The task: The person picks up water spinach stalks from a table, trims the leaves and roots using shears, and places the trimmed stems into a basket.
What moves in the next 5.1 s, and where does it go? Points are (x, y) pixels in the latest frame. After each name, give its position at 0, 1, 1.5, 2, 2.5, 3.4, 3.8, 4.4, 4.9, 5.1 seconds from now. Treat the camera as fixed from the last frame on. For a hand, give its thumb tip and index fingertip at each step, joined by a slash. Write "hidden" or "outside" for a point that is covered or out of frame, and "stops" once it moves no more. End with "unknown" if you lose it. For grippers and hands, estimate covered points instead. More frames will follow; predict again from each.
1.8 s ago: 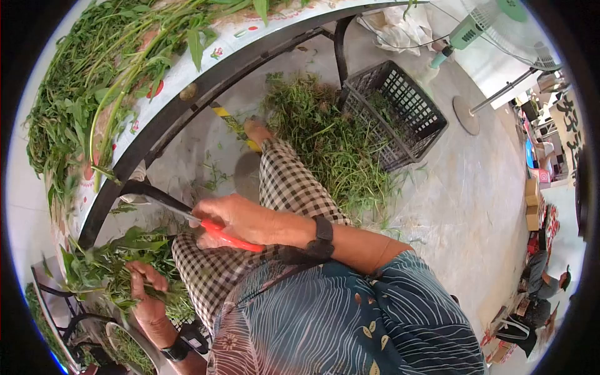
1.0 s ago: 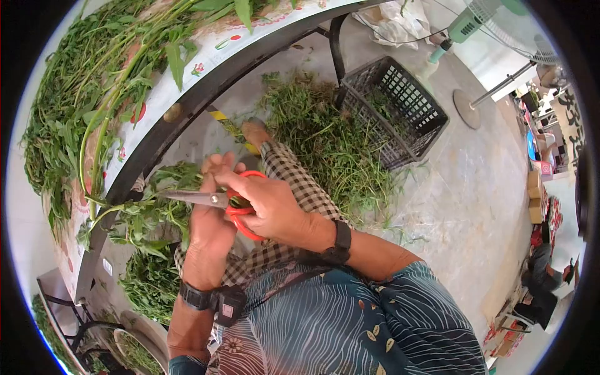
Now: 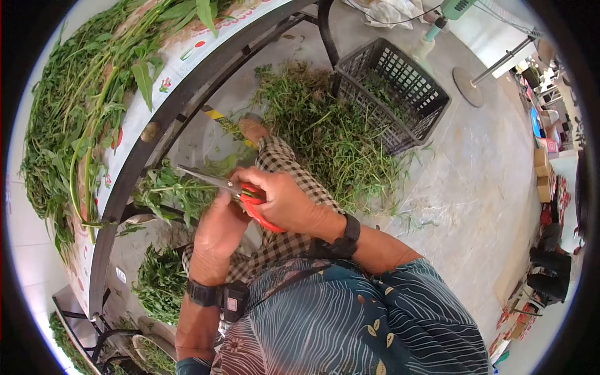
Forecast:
red-handled shears: (240, 191) (268, 171) (411, 92) hidden outside hidden (84, 75) (109, 227) (165, 221) (178, 211)
bunch of leafy water spinach tips: (183, 192) (208, 154) (356, 53) hidden outside hidden hidden hidden hidden hidden
thick branched water spinach stalks: (105, 98) (105, 98) (105, 98) (105, 98) (105, 98) (151, 80) (83, 117) (126, 150) (161, 147) (176, 147)
left hand: (222, 185)/(243, 170) (221, 188)/(237, 173) (180, 212)/(200, 204) (64, 257)/(85, 240) (75, 215)/(92, 208) (71, 219)/(54, 206) (43, 242)/(45, 224) (83, 285)/(82, 264) (142, 292)/(140, 289) (154, 293)/(151, 283)
right hand: (238, 201)/(235, 181) (257, 179)/(256, 153) (389, 91)/(391, 74) unknown

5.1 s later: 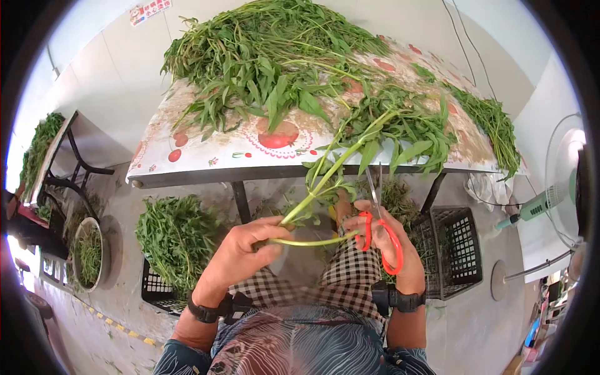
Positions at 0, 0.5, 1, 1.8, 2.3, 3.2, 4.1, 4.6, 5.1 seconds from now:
red-handled shears: (380, 223) (385, 229) (392, 232) (389, 225) (349, 211) (351, 217) (345, 213) (346, 218) (350, 211)
thick branched water spinach stalks: (333, 173) (316, 127) (257, 92) (282, 135) (231, 128) (290, 152) (296, 162) (294, 169) (297, 174)
left hand: (278, 245)/(288, 237) (268, 155)/(283, 153) (236, 159)/(251, 155) (236, 218)/(238, 204) (202, 218)/(216, 209) (250, 247)/(245, 239) (247, 247)/(241, 242) (247, 255)/(243, 253) (253, 258)/(253, 257)
right hand: (381, 224)/(361, 209) (386, 231)/(366, 217) (396, 232)/(370, 219) (414, 238)/(353, 220) (349, 226)/(324, 198) (342, 239)/(331, 205) (331, 221)/(327, 213) (332, 223)/(328, 225) (336, 219)/(356, 238)

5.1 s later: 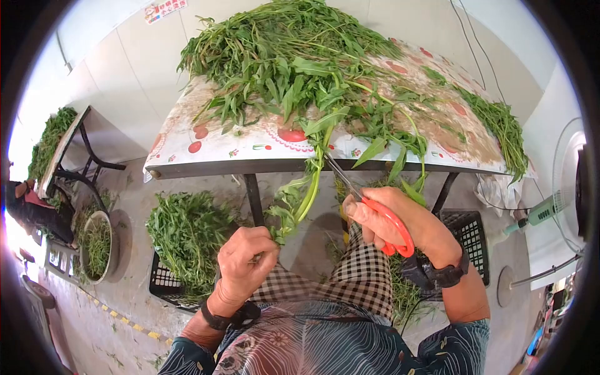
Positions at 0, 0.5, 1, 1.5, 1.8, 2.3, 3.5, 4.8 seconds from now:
red-handled shears: (366, 202) (369, 199) (398, 193) (432, 133) (424, 129) (471, 114) (452, 117) (448, 28)
thick branched water spinach stalks: (314, 169) (314, 168) (171, 158) (236, 42) (276, 51) (207, 72) (90, 160) (227, 39)
long curved water spinach stalk: (394, 105) (394, 105) (394, 105) (394, 105) (393, 102) (432, 120) (422, 138) (381, 27)
left hand: (270, 247)/(270, 245) (266, 242)/(266, 238) (167, 186)/(179, 175) (253, 78)/(252, 82) (263, 79)/(256, 85) (197, 85)/(198, 88) (92, 181)/(95, 171) (258, 38)/(269, 36)
right hand: (352, 208)/(370, 228) (352, 201)/(373, 222) (399, 197)/(381, 204) (425, 134)/(435, 116) (419, 131)/(424, 116) (461, 110)/(461, 102) (437, 113)/(445, 99) (433, 40)/(425, 20)

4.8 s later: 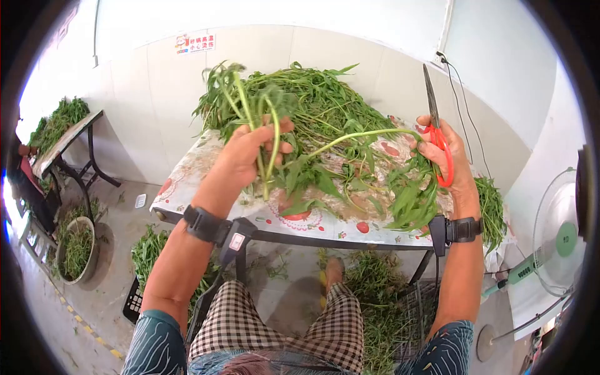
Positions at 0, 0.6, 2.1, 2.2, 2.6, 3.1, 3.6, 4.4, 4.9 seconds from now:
red-handled shears: (436, 131) (450, 137) (333, 300) (330, 300) (324, 305) (329, 307) (356, 293) (355, 295) (341, 295)
thick branched water spinach stalks: (251, 117) (291, 133) (252, 238) (238, 241) (242, 240) (246, 248) (220, 240) (207, 250) (190, 226)
long curved water spinach stalk: (380, 133) (329, 94) (272, 240) (266, 240) (271, 246) (286, 256) (292, 234) (292, 266) (285, 213)
left hand: (278, 125)/(286, 122) (300, 135)/(303, 141) (261, 268)/(270, 272) (240, 269)/(249, 277) (251, 264)/(263, 260) (256, 265)/(262, 264) (221, 279)/(221, 282) (224, 250)/(231, 245) (198, 213)/(202, 208)
right hand: (421, 144)/(418, 122) (444, 122)/(443, 113) (328, 295)/(316, 282) (326, 295)/(314, 282) (313, 301)/(307, 290) (318, 305)/(314, 294) (360, 290)/(340, 278) (358, 294)/(339, 284) (340, 296)/(316, 288)

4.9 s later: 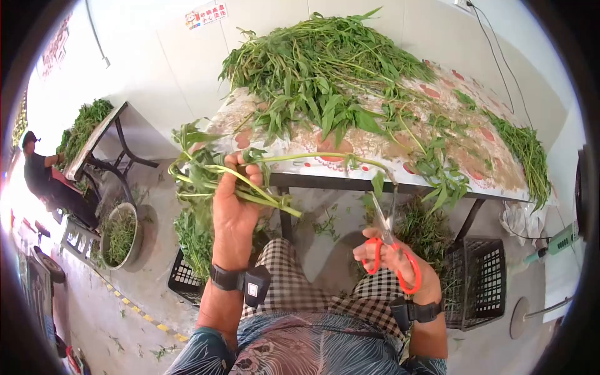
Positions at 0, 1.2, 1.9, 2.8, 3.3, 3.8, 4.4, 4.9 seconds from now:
red-handled shears: (389, 246) (333, 258) (391, 257) (451, 132) (440, 124) (434, 122) (503, 66) (472, 53)
thick branched water spinach stalks: (220, 178) (217, 200) (220, 203) (254, 170) (256, 171) (250, 175) (250, 170) (223, 138)
long curved water spinach stalk: (323, 155) (297, 230) hidden hidden hidden hidden hidden hidden
thin leafy water spinach stalk: (433, 167) (433, 167) (433, 167) (433, 167) (433, 167) (418, 143) (473, 88) (424, 37)
left hand: (228, 164)/(233, 158) (257, 220)/(264, 214) (241, 206)/(251, 201) (288, 186)/(295, 184) (290, 192)/(298, 191) (288, 193)/(296, 192) (287, 192)/(294, 194) (263, 147)/(277, 147)
right hand: (388, 246)/(362, 238) (324, 258)/(316, 251) (389, 250)/(372, 245) (442, 133)/(450, 124) (432, 122)/(443, 121) (431, 127)/(436, 122) (494, 67)/(496, 53) (465, 56)/(461, 29)

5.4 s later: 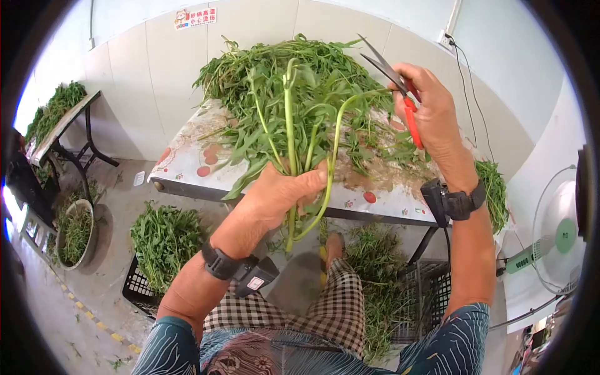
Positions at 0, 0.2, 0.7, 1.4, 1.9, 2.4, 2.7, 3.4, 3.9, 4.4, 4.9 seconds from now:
red-handled shears: (405, 94) (387, 107) (368, 249) (378, 269) (392, 267) (404, 272) (356, 299) (328, 288) (328, 291) (329, 288) (337, 286)
thick branched water spinach stalks: (291, 145) (296, 166) (274, 198) (269, 188) (276, 191) (272, 190) (273, 195) (271, 203) (268, 201) (274, 203) (282, 202)
thin leafy water spinach stalk: (361, 108) (354, 127) (305, 195) (304, 211) (313, 226) (316, 226) (318, 234) (301, 239) (303, 241) (309, 246) (319, 245)
left hand: (327, 172)/(329, 171) (330, 197)/(329, 194) (306, 213)/(310, 210) (291, 201)/(294, 203) (310, 214)/(308, 205) (301, 207)/(302, 201) (305, 218)/(306, 210) (301, 236)/(303, 228) (300, 229)/(300, 227) (304, 232)/(305, 229) (314, 234)/(316, 227)
right hand: (400, 96)/(393, 73) (385, 107)/(381, 83) (358, 244)/(354, 232) (362, 271)/(366, 258) (378, 264)/(382, 252) (394, 272)/(396, 256) (344, 310)/(344, 277) (324, 292)/(313, 281) (326, 295)/(310, 278) (325, 289)/(313, 285) (330, 289)/(323, 284)

